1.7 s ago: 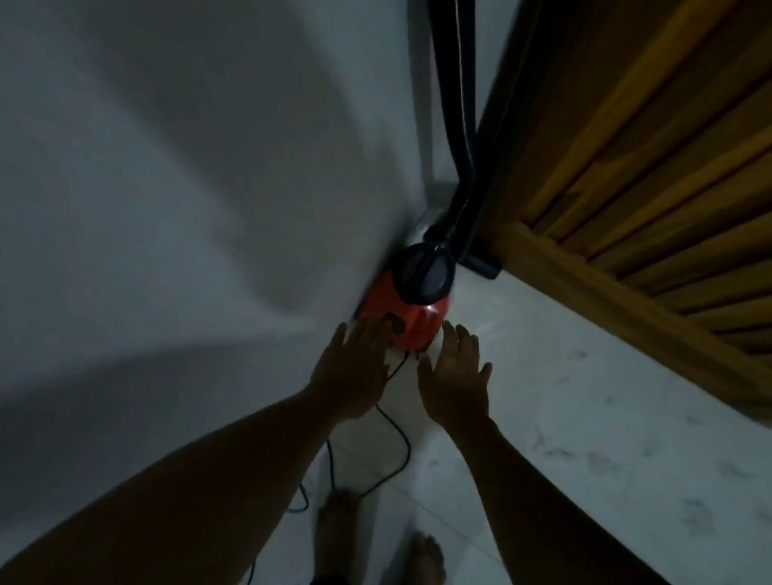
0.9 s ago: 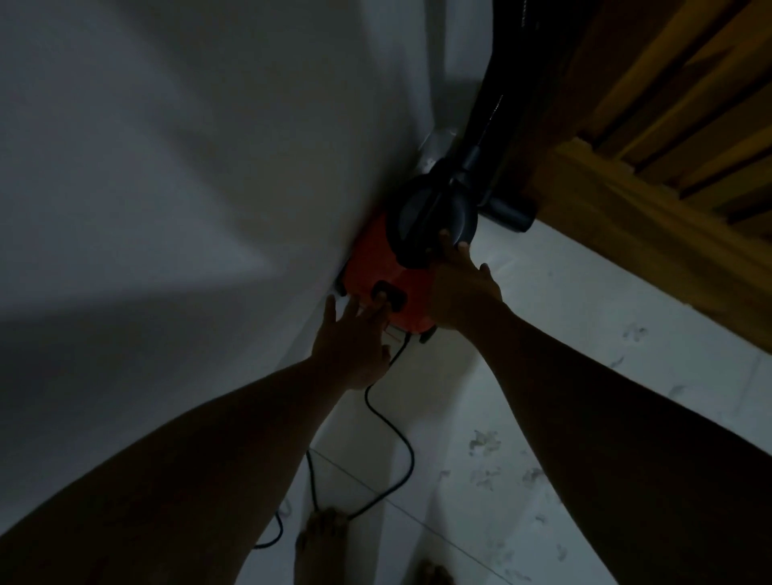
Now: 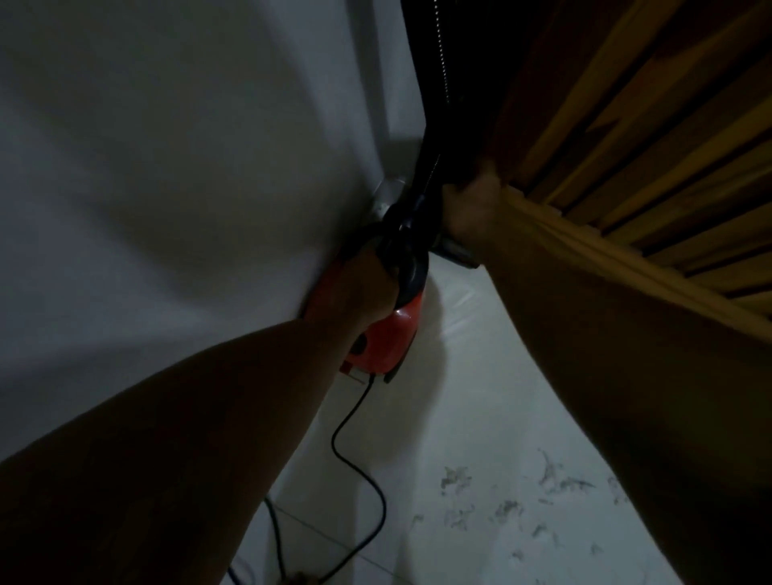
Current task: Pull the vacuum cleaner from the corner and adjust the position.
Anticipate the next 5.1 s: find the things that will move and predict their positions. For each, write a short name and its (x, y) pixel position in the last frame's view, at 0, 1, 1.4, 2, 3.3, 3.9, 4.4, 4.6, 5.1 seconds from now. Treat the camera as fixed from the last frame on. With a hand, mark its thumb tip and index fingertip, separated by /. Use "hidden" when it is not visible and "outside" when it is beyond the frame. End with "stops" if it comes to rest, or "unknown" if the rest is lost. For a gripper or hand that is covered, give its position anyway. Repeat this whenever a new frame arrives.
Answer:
red canister vacuum cleaner: (380, 302) (307, 464) outside outside outside outside outside stops
black vacuum wand with hose and floor head: (489, 133) (564, 224) hidden hidden hidden hidden hidden hidden hidden
left hand: (391, 262)/(380, 249) (320, 407)/(298, 377) outside outside outside outside unknown
right hand: (447, 186)/(464, 162) (447, 284)/(463, 255) (406, 501)/(440, 458) outside outside outside outside outside unknown

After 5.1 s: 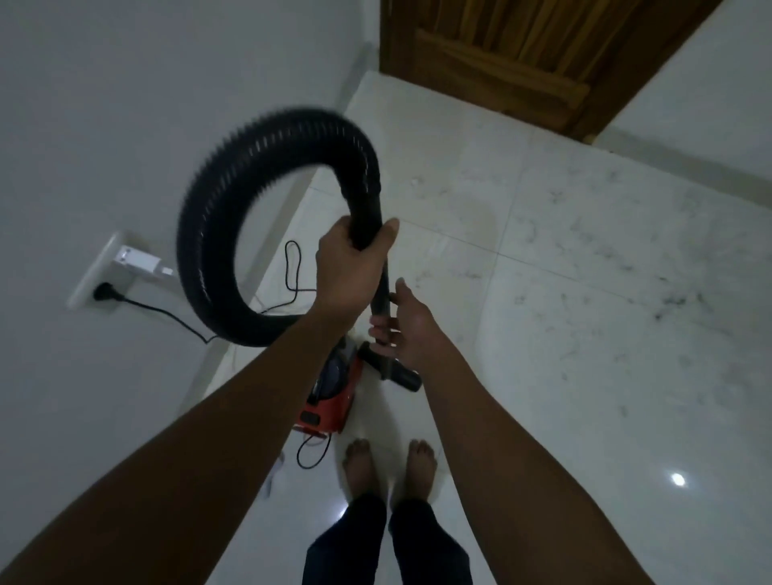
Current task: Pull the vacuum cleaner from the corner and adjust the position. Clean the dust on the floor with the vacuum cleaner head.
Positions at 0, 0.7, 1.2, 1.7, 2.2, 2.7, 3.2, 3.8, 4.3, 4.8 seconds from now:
black vacuum wand with hose and floor head: (376, 265) (381, 310) (396, 323) (447, 260) (482, 207) (498, 152) (482, 128) (437, 58) (471, 35) (515, 13)
left hand: (395, 219)/(385, 227) (366, 282)/(295, 270) (382, 362)/(356, 392) (442, 301)/(431, 309) (501, 231)/(483, 247) (521, 165)/(499, 189) (478, 185)/(453, 198) (403, 102)/(396, 95) (429, 69)/(424, 63) (484, 40)/(480, 29)
right hand: (398, 283)/(375, 301) (382, 299)/(374, 306) (390, 304)/(386, 312) (426, 249)/(423, 260) (453, 206)/(447, 217) (461, 153)/(463, 168) (458, 132)/(449, 135) (417, 75)/(418, 76) (452, 52)/(452, 55) (497, 28)/(491, 40)

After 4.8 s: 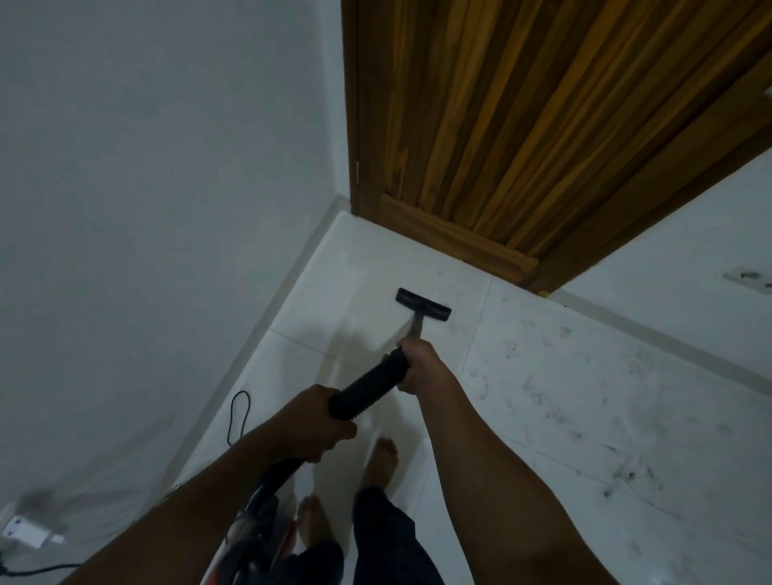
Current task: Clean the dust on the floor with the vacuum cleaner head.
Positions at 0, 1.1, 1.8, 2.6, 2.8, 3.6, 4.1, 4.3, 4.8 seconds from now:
black vacuum wand with hose and floor head: (399, 361) (433, 307) (436, 300) (424, 330) (431, 354) (455, 367) (487, 335) (495, 332) (503, 333)
left hand: (350, 431)/(346, 421) (397, 361)/(395, 355) (401, 355)/(396, 351) (348, 380)/(343, 375) (356, 403)/(353, 398) (395, 409)/(390, 405) (436, 375)/(431, 370) (432, 368)/(429, 362) (441, 369)/(440, 362)
right hand: (394, 343)/(390, 349) (427, 297)/(427, 301) (430, 293)/(430, 298) (416, 319)/(417, 321) (426, 339)/(419, 339) (453, 352)/(451, 356) (483, 322)/(481, 325) (490, 321)/(488, 321) (502, 324)/(502, 322)

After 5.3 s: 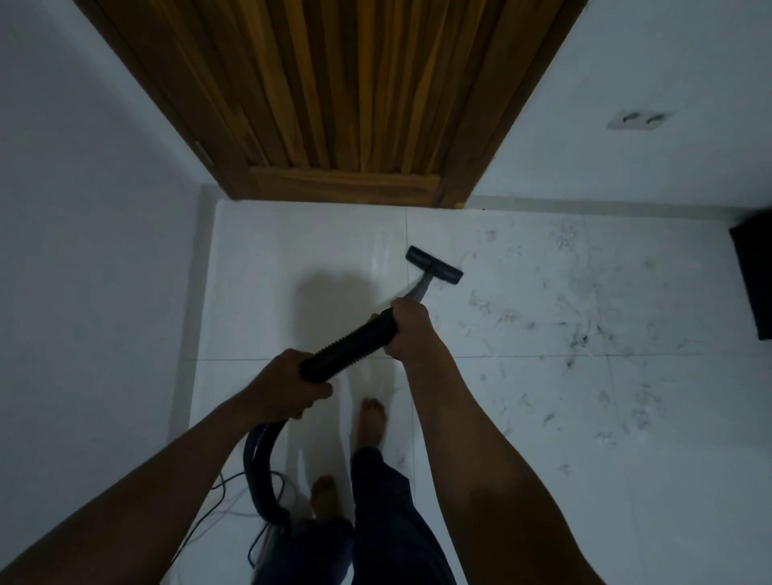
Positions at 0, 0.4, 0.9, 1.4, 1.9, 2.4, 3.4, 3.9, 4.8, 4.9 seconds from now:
black vacuum wand with hose and floor head: (390, 322) (362, 414) (339, 521) outside outside outside (291, 502) (345, 537) outside outside
left hand: (325, 393)/(315, 391) (285, 495)/(273, 495) outside outside outside outside outside outside outside outside
right hand: (386, 307)/(388, 304) (358, 388)/(352, 393) (336, 482)/(333, 483) (347, 567)/(349, 568) outside outside (292, 467)/(287, 465) (342, 495)/(340, 499) outside outside

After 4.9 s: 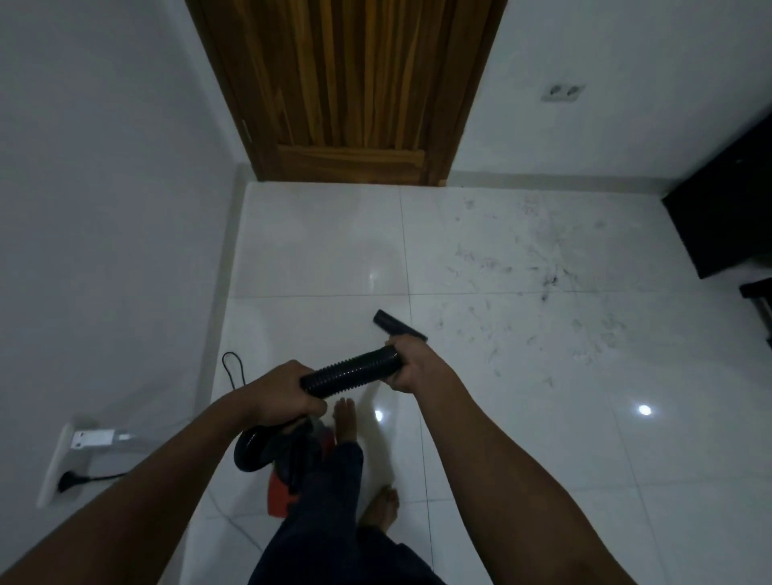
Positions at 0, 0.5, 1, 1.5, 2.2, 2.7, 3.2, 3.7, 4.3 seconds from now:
black vacuum wand with hose and floor head: (393, 358) (369, 410) (374, 386) (398, 375) (433, 366) (472, 376) (543, 363) (579, 380) (600, 380)
left hand: (319, 414)/(312, 407) (279, 473)/(275, 477) (282, 435)/(277, 425) (312, 404)/(305, 398) (350, 378)/(346, 370) (403, 391)/(403, 384) (468, 373)/(468, 365) (507, 387)/(508, 381) (532, 396)/(532, 387)
right hand: (378, 348)/(381, 349) (366, 398)/(377, 400) (368, 374)/(364, 370) (393, 358)/(396, 363) (426, 354)/(428, 357) (470, 362)/(467, 362) (533, 351)/(534, 352) (568, 366)/(567, 367) (592, 365)/(584, 363)

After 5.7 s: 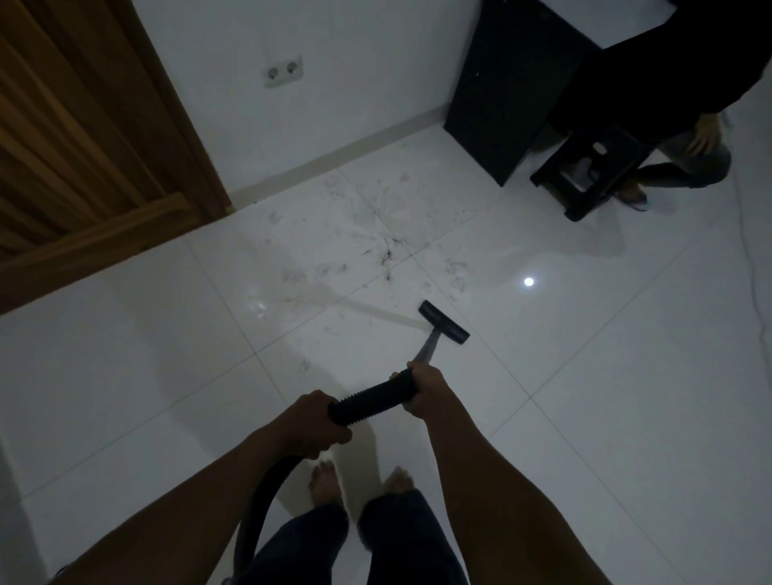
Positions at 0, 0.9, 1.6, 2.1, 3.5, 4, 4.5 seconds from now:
black vacuum wand with hose and floor head: (408, 382) (458, 315) (482, 281) (478, 267) (475, 198) (501, 189) (508, 169)
left hand: (344, 438)/(334, 434) (409, 367)/(401, 362) (448, 331)/(441, 325) (450, 316)/(443, 312) (444, 234)/(437, 227) (481, 217)/(478, 208) (490, 199)/(486, 198)
right hand: (404, 364)/(405, 367) (448, 307)/(448, 306) (471, 274)/(470, 273) (467, 260)/(466, 263) (466, 197)/(465, 204) (488, 191)/(487, 195) (498, 170)/(496, 175)

